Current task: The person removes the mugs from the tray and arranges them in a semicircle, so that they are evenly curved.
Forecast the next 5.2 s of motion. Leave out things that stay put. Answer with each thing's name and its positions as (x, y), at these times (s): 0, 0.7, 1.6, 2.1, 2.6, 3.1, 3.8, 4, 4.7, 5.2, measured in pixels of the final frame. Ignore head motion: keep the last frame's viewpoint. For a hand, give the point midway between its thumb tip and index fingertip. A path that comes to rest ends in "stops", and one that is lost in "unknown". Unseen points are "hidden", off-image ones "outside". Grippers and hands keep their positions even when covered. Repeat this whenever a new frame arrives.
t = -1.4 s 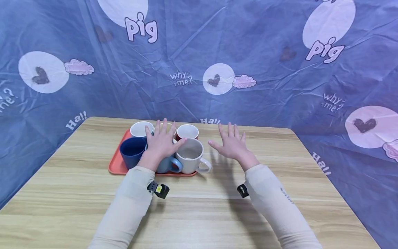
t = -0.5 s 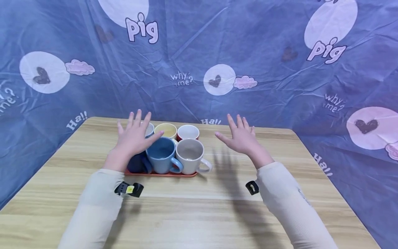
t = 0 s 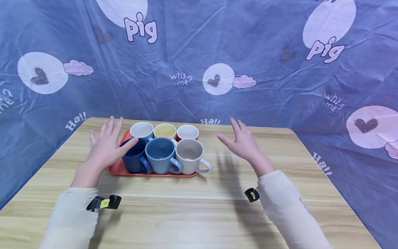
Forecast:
grey-beige mug: (190, 156) (190, 156) (190, 156) (189, 156) (189, 155) (189, 155) (189, 156) (189, 155) (193, 151) (205, 137)
left hand: (130, 128) (112, 150) (114, 164) (117, 164) unknown
right hand: (229, 127) (214, 146) (204, 161) (205, 162) (204, 161) (205, 162) (205, 162) (204, 162) (210, 159) (224, 146)

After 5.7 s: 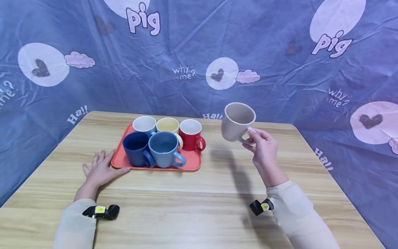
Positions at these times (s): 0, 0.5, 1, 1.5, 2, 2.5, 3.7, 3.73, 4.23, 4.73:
grey-beige mug: (238, 122) (254, 126) (259, 126) (261, 125) (260, 128) stops
right hand: (254, 131) (266, 132) (269, 130) (270, 128) (269, 130) (266, 131) (272, 129) (272, 129) (265, 117) (236, 119)

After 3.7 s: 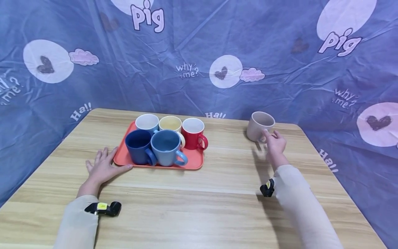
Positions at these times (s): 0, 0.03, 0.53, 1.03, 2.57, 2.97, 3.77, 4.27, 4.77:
right hand: (276, 129) (276, 128) (268, 116) (238, 118) (185, 153) (181, 154) stops

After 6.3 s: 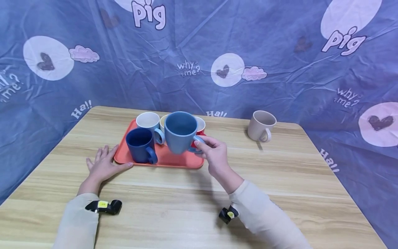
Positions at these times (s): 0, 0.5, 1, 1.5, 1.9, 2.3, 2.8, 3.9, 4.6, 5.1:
steel blue mug: (180, 132) (200, 121) (223, 114) (239, 117) (243, 122) (243, 126) stops
right hand: (199, 140) (220, 129) (243, 123) (255, 125) (258, 129) (257, 132) stops

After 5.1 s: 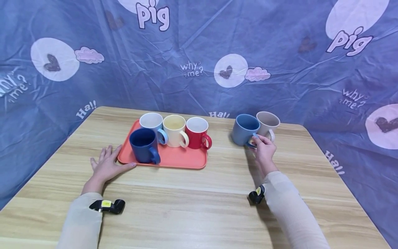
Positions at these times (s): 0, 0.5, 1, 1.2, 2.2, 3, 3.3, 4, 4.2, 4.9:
right hand: (259, 136) (258, 136) (264, 131) (265, 128) (224, 116) (186, 128) (174, 135) (158, 151) (155, 153) (153, 152)

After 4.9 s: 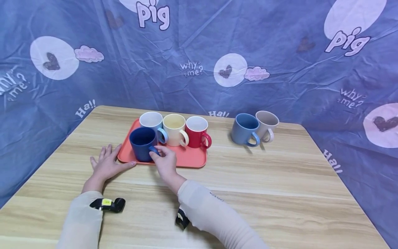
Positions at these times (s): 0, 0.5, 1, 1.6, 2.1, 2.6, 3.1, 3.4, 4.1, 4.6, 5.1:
navy blue mug: (144, 144) (143, 144) (142, 143) (139, 140) (147, 128) (174, 114) (197, 105) (210, 103) (248, 101) (268, 105) (289, 110)
right hand: (153, 151) (154, 151) (154, 150) (154, 146) (165, 134) (192, 120) (215, 111) (228, 110) (266, 108) (286, 111) (306, 117)

